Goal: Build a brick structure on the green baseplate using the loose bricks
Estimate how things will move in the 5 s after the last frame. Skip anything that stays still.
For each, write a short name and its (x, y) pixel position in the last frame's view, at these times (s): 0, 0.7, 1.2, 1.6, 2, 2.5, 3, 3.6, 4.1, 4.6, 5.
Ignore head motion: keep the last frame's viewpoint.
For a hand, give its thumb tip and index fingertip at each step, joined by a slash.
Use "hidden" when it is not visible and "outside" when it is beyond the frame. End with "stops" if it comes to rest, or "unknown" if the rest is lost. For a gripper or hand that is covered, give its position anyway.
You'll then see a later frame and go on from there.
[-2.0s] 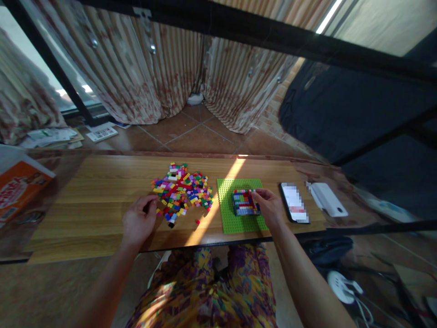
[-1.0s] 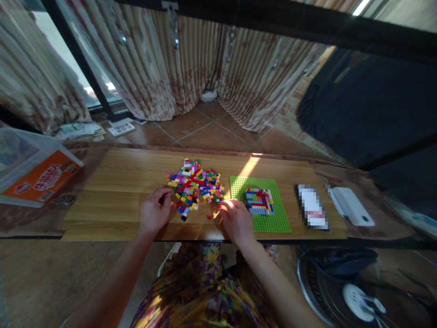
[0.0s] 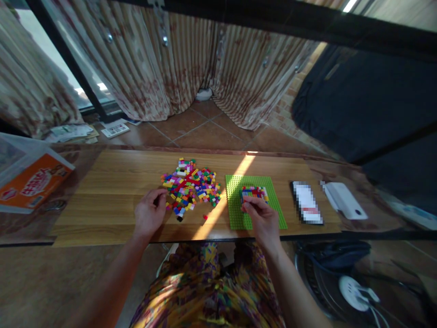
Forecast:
small red brick: (243, 206) (262, 197) (261, 199) (261, 201) (262, 201) (269, 202) (260, 191) (260, 191) hidden hidden hidden
small red brick: (205, 217) (205, 217) (205, 217) (205, 217) (205, 217) (205, 217) (205, 217) (205, 217) (205, 217) (205, 217) (235, 203)
right hand: (245, 203)/(244, 200) (263, 203)/(262, 201) (262, 204)/(260, 202) (262, 204)/(260, 203) (264, 205)/(262, 203) (272, 204)/(269, 203) (264, 193)/(263, 195) (261, 192)/(264, 193) (257, 205)/(257, 203) (206, 219)/(205, 219) (237, 205)/(234, 203)

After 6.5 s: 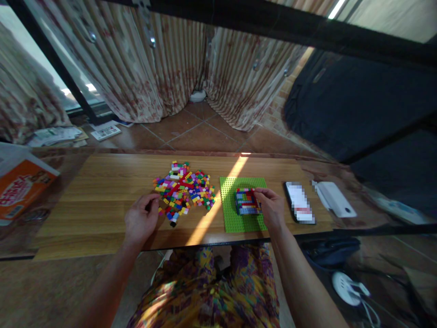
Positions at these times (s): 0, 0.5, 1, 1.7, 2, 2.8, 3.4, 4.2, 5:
small red brick: hidden (211, 204) (208, 206) (222, 205) (252, 195) (256, 196) stops
right hand: (255, 191)/(256, 191) (253, 196)/(252, 193) (207, 210)/(208, 207) (225, 207)/(220, 205) (253, 200)/(250, 197) (258, 199)/(257, 198) (258, 198)/(258, 200) stops

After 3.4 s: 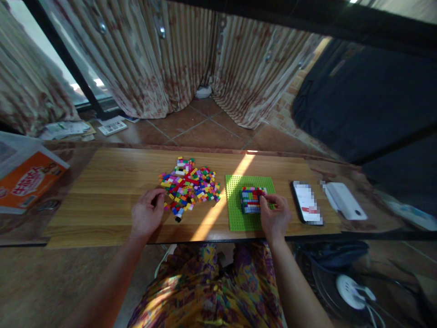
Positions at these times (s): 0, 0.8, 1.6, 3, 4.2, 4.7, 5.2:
right hand: (264, 197)/(264, 198) (264, 198)/(264, 199) (264, 198)/(263, 200) (264, 198)/(265, 199) (265, 195)/(267, 196) (265, 190)/(265, 192) (281, 192)/(278, 192)

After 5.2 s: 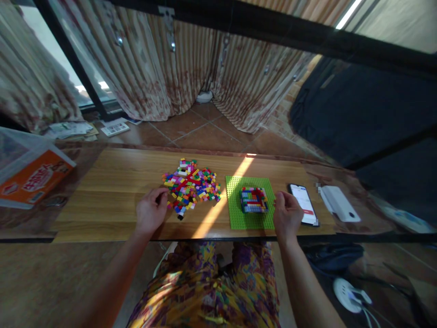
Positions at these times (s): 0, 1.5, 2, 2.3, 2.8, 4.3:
small black brick: (180, 217) (201, 214) (274, 206) (268, 203) stops
right hand: (280, 193)/(277, 194) (206, 216)/(199, 213) (273, 207)/(272, 202) (271, 204)/(268, 201) (267, 203)/(270, 197) (219, 201)/(215, 204)

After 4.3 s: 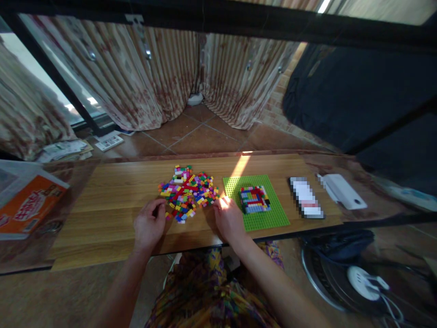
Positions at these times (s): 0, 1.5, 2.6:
small toy brick: (216, 202) (262, 198) (264, 199)
right hand: (218, 205)/(214, 208) (264, 198)/(263, 197) (265, 198)/(265, 198)

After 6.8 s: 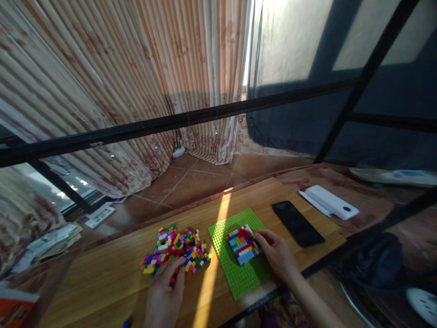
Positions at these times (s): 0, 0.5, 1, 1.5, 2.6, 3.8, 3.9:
small red toy brick: hidden (210, 253) (225, 250) (252, 237) (250, 237) hidden hidden
left hand: (183, 268)/(185, 261) (208, 258)/(211, 255) (226, 249)/(228, 250) (253, 242)/(257, 242) (252, 242)/(256, 243) (234, 260)/(241, 248) (215, 257)/(220, 248)
right hand: (255, 234)/(252, 235) (254, 233)/(251, 236) (275, 230)/(271, 231) (275, 232)/(270, 232) stops

